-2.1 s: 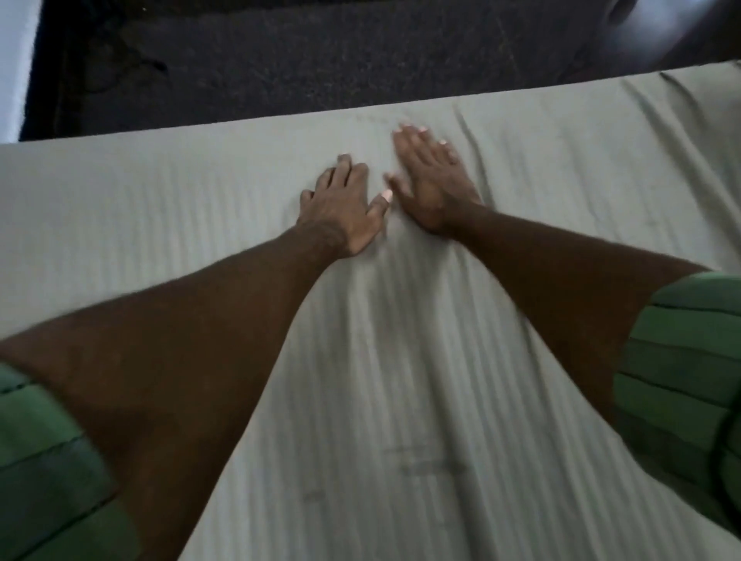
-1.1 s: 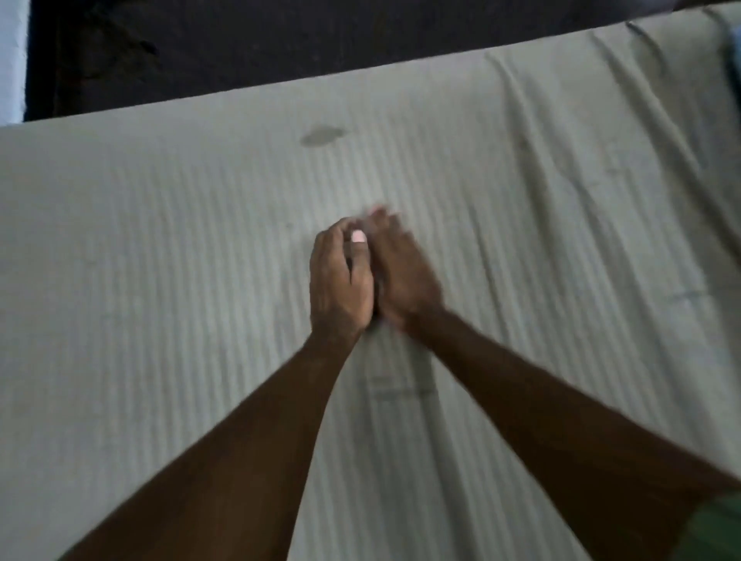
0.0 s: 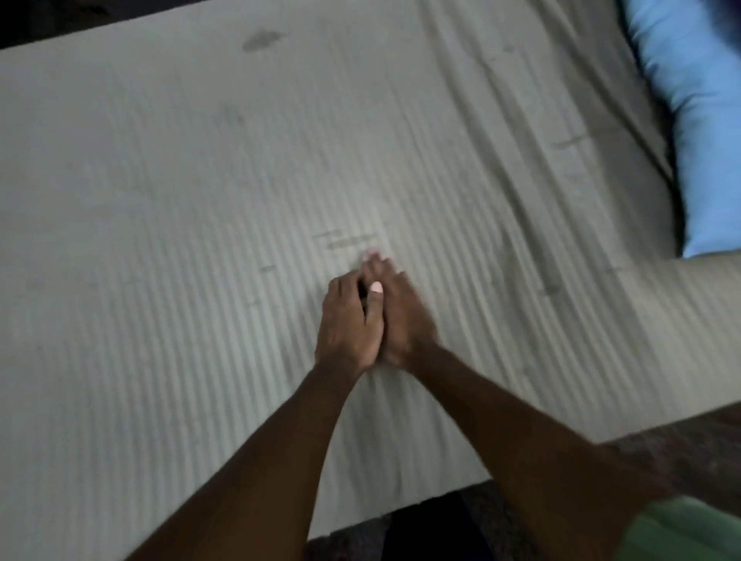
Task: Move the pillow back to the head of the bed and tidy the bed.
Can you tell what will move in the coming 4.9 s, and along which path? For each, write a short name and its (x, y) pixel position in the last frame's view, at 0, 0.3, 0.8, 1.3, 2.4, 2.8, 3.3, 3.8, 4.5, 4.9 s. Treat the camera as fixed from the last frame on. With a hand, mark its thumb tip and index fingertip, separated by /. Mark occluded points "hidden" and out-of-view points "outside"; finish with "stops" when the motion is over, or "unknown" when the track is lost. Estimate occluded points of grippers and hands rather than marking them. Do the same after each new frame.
beige striped bed sheet: (347, 237) (358, 253) (392, 279) (444, 280) (521, 267) (547, 269) (542, 270) (535, 253) (468, 207) (444, 176)
left hand: (373, 282)/(368, 276) (382, 370)/(365, 322) (415, 431)/(383, 379) (474, 402)/(457, 372) (653, 396)/(634, 361) (672, 393)/(640, 365) (653, 398)/(617, 370) (629, 368)/(607, 354) (590, 237)/(564, 226) (525, 197)/(492, 185)
right hand: (364, 295)/(375, 256) (491, 315)/(505, 279) (517, 405)/(521, 362) (545, 425)/(544, 378) outside outside outside (677, 339)/(687, 297) (631, 206)/(661, 183) (576, 153)/(584, 118)

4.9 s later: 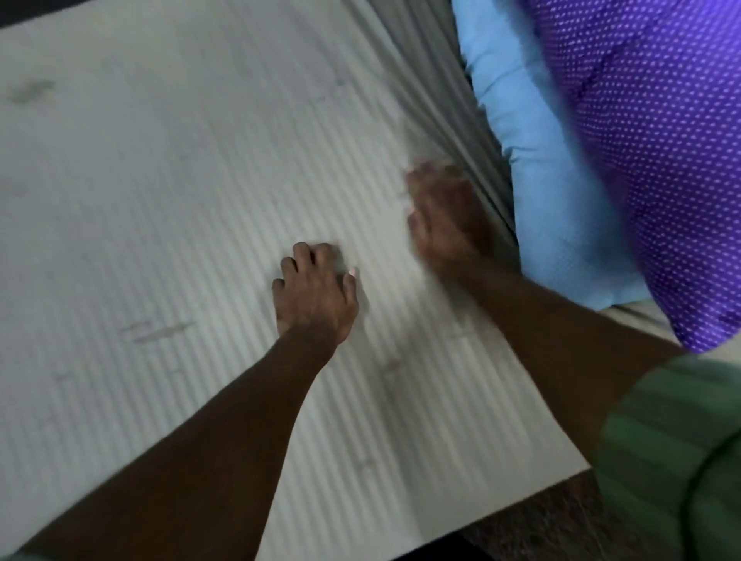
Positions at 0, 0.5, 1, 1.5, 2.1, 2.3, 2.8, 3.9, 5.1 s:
beige striped bed sheet: (255, 254) (300, 295) (313, 260) (305, 238) (337, 218) (345, 204) (374, 198) (255, 162) (165, 262)
left hand: (349, 271)/(318, 255) (319, 190)/(301, 169) (310, 119)/(290, 102) (280, 72)/(244, 49) (291, 54)/outside (331, 21)/outside (339, 38)/outside (345, 44)/(345, 23) outside
right hand: (411, 209)/(417, 169) (349, 173)/(341, 135) (328, 138)/(317, 100) (285, 81)/(265, 38) outside outside outside (356, 3)/outside outside

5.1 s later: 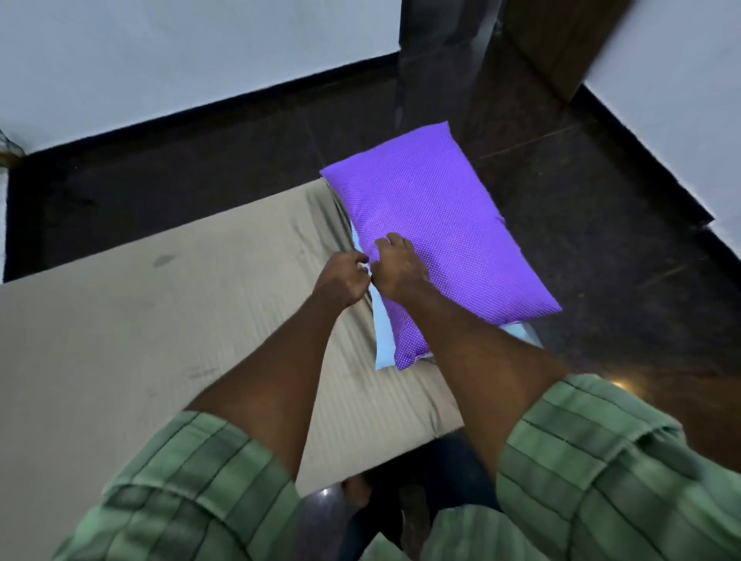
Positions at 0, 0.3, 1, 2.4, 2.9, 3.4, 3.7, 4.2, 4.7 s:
purple dotted pillow: (438, 237) (438, 237) (423, 242) (328, 271) (242, 334) (232, 345) stops
light blue pillow: (382, 330) (382, 330) hidden hidden (290, 282) (315, 345) stops
beige striped bed sheet: (197, 341) (197, 341) (197, 341) (197, 341) (197, 341) (197, 341) (197, 341) (197, 341) (404, 334)
left hand: (361, 273)/(367, 272) (408, 265)/(396, 259) (412, 248)/(377, 257) (295, 282)/(256, 290) (208, 363)/(172, 339) (278, 345)/(261, 320) (357, 371)/(352, 339) (409, 411)/(401, 394) (444, 417)/(435, 397)
right hand: (373, 263)/(381, 245) (422, 242)/(435, 215) (442, 237)/(488, 215) (334, 267)/(390, 239) (226, 354)/(256, 308) (289, 343)/(296, 314) (369, 358)/(371, 331) (411, 406)/(405, 379) (472, 386)/(476, 363)

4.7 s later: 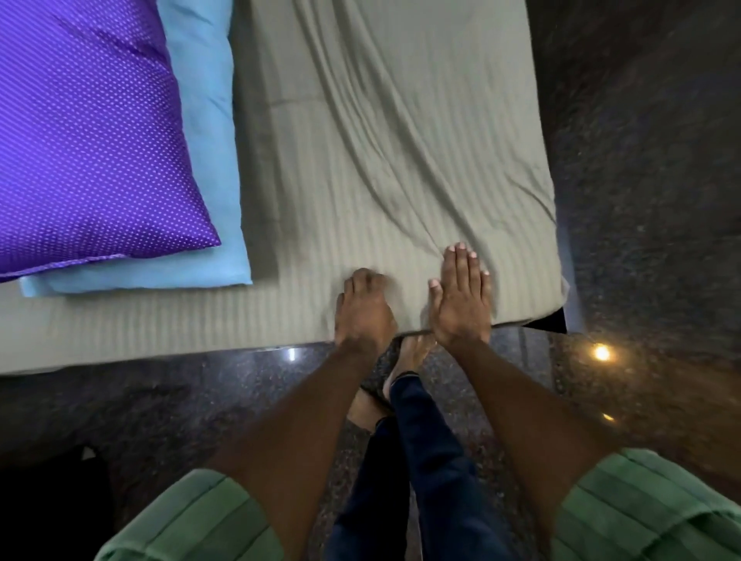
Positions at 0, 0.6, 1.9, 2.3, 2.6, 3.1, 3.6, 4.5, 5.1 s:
beige striped bed sheet: (359, 174) (376, 186) (404, 180) (413, 171) (414, 178) (403, 168) (392, 159) (421, 140) (415, 152)
left hand: (380, 311)/(378, 281) (456, 292)/(443, 284) (516, 288)/(508, 270) (533, 275)/(523, 258) (550, 283)/(549, 253) (543, 258)/(530, 240) (544, 241)/(538, 222) (552, 185)/(539, 178) (531, 190)/(516, 180)
right hand: (439, 281)/(458, 252) (473, 273)/(494, 274) (549, 252)/(560, 262) (569, 253)/(567, 254) (560, 253)/(563, 265) (546, 249)/(571, 214) (549, 231)/(559, 183) (550, 156)/(563, 137) (529, 166)/(540, 112)

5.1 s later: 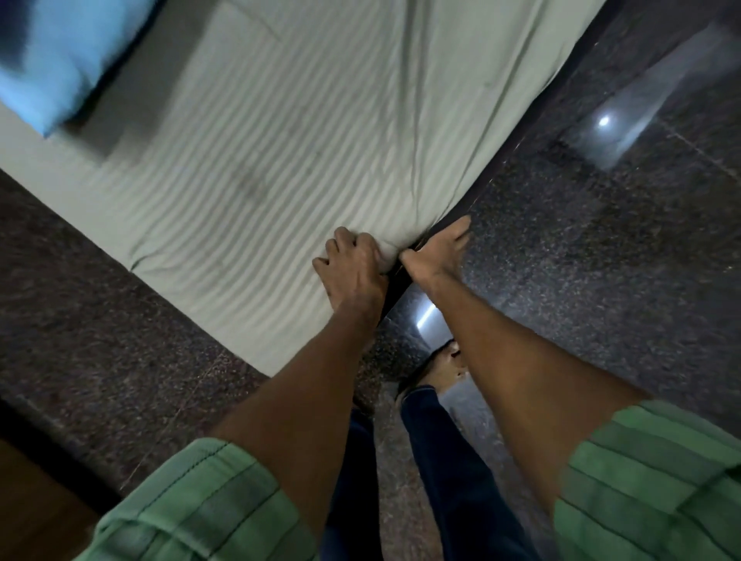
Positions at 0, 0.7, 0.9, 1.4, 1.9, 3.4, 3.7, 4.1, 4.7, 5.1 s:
beige striped bed sheet: (289, 150) (303, 114) (299, 95) (303, 94) (316, 69) (366, 28) (353, 38) (368, 29) (386, 5) outside
left hand: (374, 277)/(368, 257) (432, 194)/(424, 177) (439, 198)/(429, 178) (441, 200)/(431, 180) (463, 174)/(455, 154) (526, 100)/(514, 70) (518, 99)/(506, 71) (534, 97)/(521, 69) (562, 13)/(549, 9) (589, 16)/outside
right hand: (399, 256)/(462, 220) (473, 167)/(470, 187) (474, 171)/(480, 195) (459, 173)/(518, 151) (495, 149)/(528, 134) (546, 65)/(592, 53) (529, 63)/(596, 39) (560, 61)/(601, 40) outside outside

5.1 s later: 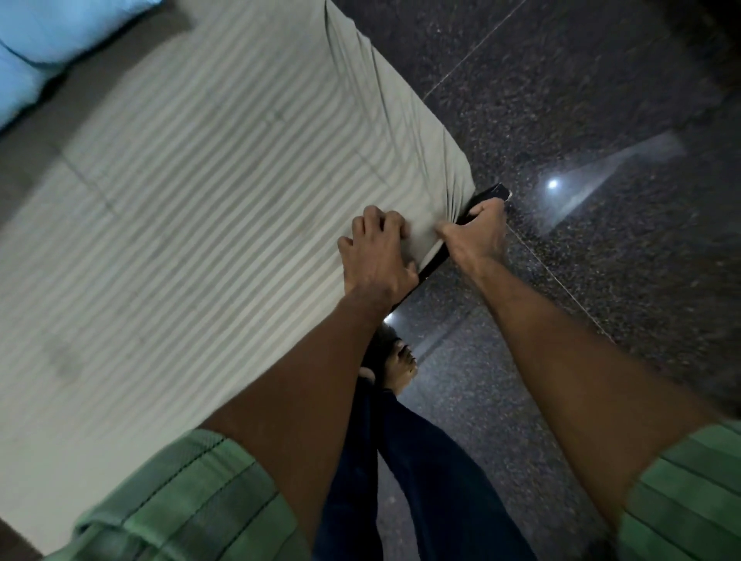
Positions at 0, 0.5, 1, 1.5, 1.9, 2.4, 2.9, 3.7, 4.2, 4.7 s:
beige striped bed sheet: (203, 231) (204, 231) (189, 250) (204, 241) (209, 241) (212, 242) (201, 245) (157, 196) stops
left hand: (413, 267)/(399, 235) (405, 258)/(395, 227) (425, 218)/(405, 221) (457, 211)/(434, 192) (470, 209)/(433, 193) (454, 223)/(425, 190) (457, 212)/(440, 203) (299, 452)/(285, 431) outside outside
right hand: (439, 225)/(470, 213) (454, 218)/(466, 209) (473, 162)/(474, 172) (474, 184)/(485, 189) (461, 204)/(472, 181) (466, 164)/(474, 183) (481, 183)/(487, 165) (303, 422)/(296, 391) outside outside

